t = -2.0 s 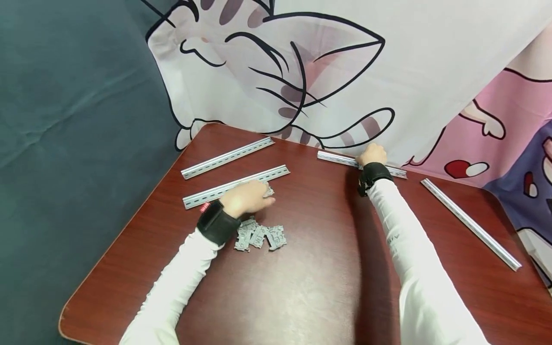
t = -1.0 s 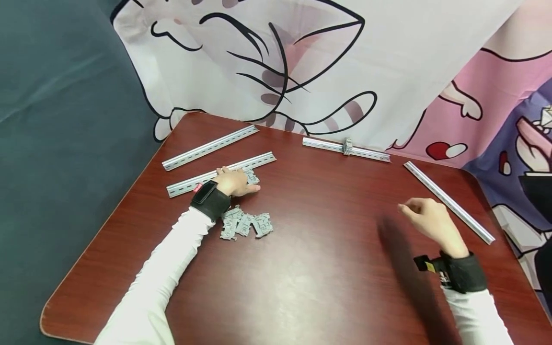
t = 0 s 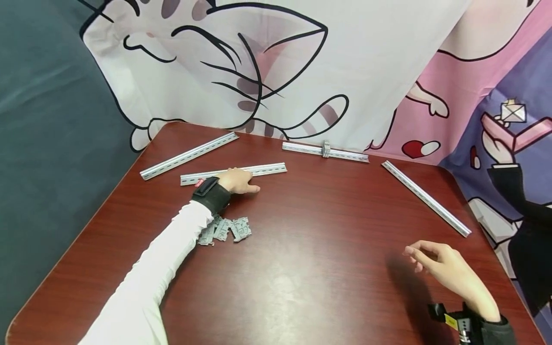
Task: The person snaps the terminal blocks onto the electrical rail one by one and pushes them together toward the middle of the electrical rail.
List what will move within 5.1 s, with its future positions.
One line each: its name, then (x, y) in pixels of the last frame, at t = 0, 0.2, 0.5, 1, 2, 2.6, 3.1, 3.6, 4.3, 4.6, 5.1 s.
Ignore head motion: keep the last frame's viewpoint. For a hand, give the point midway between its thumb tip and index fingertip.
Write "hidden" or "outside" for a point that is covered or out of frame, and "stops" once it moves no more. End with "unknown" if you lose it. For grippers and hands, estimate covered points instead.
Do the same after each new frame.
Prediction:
slotted metal rail: (234, 173) (243, 174) (260, 177) (284, 184) (314, 201) stops
gray terminal block: (236, 186) (236, 186) (236, 186) (236, 186) (236, 186) (236, 186) (236, 186) (236, 186) (239, 186) (241, 187) (266, 192)
left hand: (247, 188) (253, 190) (265, 195) (292, 199) (325, 218) (330, 221) (337, 217) (307, 210) (233, 188) (234, 190) (258, 193)
right hand: (398, 252) (398, 255) (394, 258) (390, 262) (382, 263) (379, 265) (376, 266) (364, 262) (353, 258) (343, 256) (298, 224)

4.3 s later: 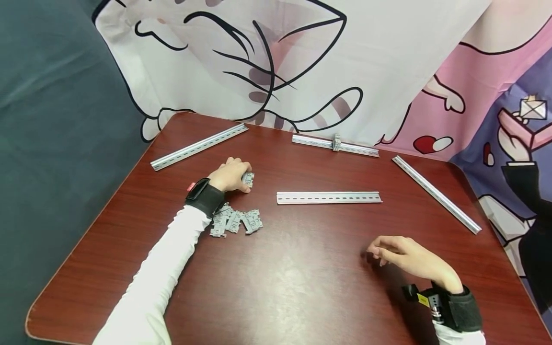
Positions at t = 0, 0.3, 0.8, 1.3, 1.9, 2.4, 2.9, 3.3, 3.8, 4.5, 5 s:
gray terminal block: (248, 179) (248, 180) (274, 185) (285, 191) (285, 197) (282, 194) stops
left hand: (244, 181) (245, 183) (270, 187) (282, 195) (269, 203) (268, 212) (266, 211) (267, 210) stops
right hand: (365, 254) (355, 251) (311, 218) (282, 196) (283, 198) (281, 200) stops

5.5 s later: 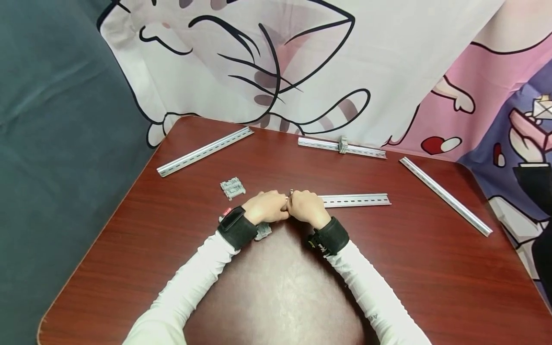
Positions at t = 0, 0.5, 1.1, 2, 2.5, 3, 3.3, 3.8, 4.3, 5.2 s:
gray terminal block: (234, 191) (234, 191) (235, 189) (237, 186) (249, 179) (284, 187) (290, 189) (299, 193) (306, 190) (306, 199)
left hand: (277, 215) (276, 215) (258, 190) (228, 184) (242, 180) (279, 187) (286, 187) (293, 188) (285, 191) (280, 215)
right hand: (286, 204) (286, 205) (287, 205) (291, 203) (292, 199) (286, 182) (289, 186) (292, 188) (299, 188) (301, 200)

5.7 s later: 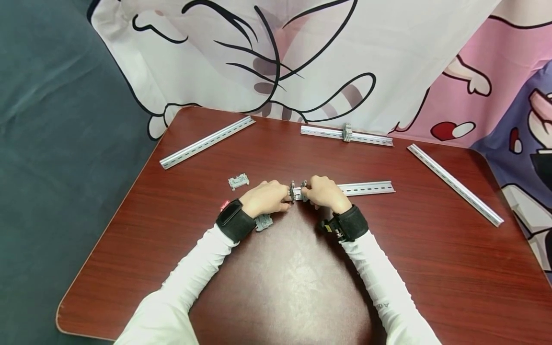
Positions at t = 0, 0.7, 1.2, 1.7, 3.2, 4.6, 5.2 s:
gray terminal block: (239, 181) (239, 181) (239, 181) (239, 181) (239, 181) (254, 182) (286, 187)
left hand: (278, 206) (279, 206) (279, 207) (280, 207) (274, 200) (244, 182) (277, 187)
right hand: (299, 196) (299, 196) (299, 195) (298, 195) (298, 196) (304, 188) (290, 182)

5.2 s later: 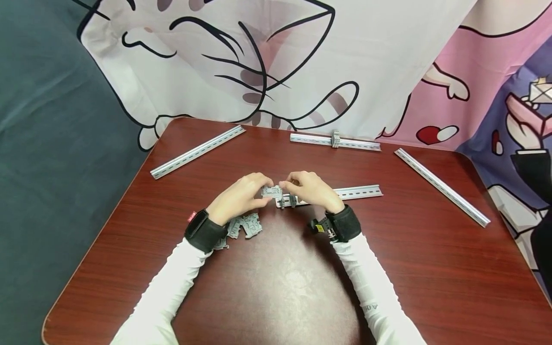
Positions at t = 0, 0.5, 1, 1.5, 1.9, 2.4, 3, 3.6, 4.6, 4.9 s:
gray terminal block: (272, 193) (282, 194) (301, 182) (349, 176) (364, 187) (367, 190) (365, 189) (364, 189) (359, 188) (359, 188)
left hand: (264, 193) (274, 191) (269, 192) (268, 208) (268, 210) (269, 211) (269, 213) stops
right hand: (277, 188) (277, 192) (295, 180) (346, 177) (362, 188) (365, 190) (363, 191) (362, 190) (358, 188) (358, 189)

